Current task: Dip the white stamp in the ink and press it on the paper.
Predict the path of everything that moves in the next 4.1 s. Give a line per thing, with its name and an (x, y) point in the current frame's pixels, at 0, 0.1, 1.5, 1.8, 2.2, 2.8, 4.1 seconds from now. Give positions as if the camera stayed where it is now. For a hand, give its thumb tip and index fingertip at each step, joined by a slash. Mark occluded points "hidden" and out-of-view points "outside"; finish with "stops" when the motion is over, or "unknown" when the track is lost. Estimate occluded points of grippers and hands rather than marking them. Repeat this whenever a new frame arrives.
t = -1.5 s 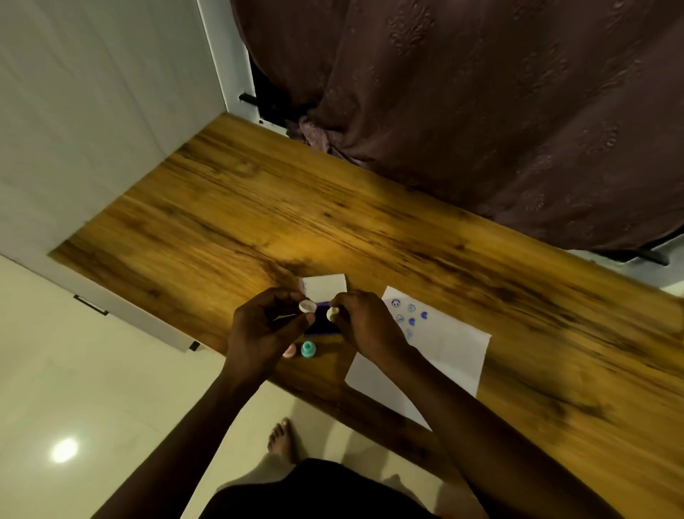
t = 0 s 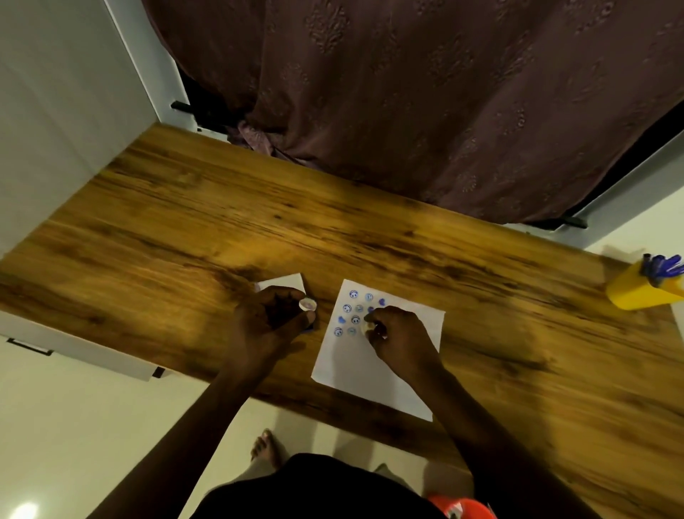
white stamp: (368, 326) (367, 326) (371, 316) (365, 315) (365, 317) (329, 315) (231, 332)
small round white stamp cap: (308, 305) (308, 305) (346, 319) (353, 320) (357, 323) (320, 323) hidden
left hand: (310, 313)/(305, 301) (311, 313)/(306, 302) (349, 331)/(346, 313) (353, 332)/(357, 311) (362, 330)/(362, 307) (324, 335)/(321, 310) (207, 323)/(204, 308)
right hand: (366, 332)/(366, 313) (364, 334)/(365, 313) (371, 324)/(373, 305) (362, 323)/(364, 304) (365, 323)/(364, 304) (328, 319)/(325, 301) (244, 320)/(225, 305)

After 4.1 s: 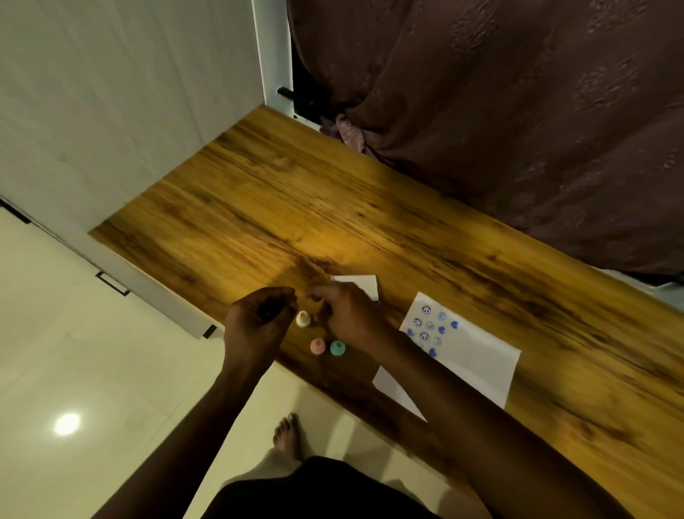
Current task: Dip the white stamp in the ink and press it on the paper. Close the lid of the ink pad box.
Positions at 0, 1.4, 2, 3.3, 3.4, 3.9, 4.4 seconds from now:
ink pad box with white lid: (359, 290) (360, 305) (363, 312) (368, 320) stops
left hand: (292, 307)/(293, 293) (339, 293)/(353, 275) (354, 299)/(361, 291) (363, 334)/(367, 301) stops
right hand: (322, 311)/(307, 293) (368, 327)/(381, 305) (373, 328)/(382, 309) (385, 323)/(386, 324) stops

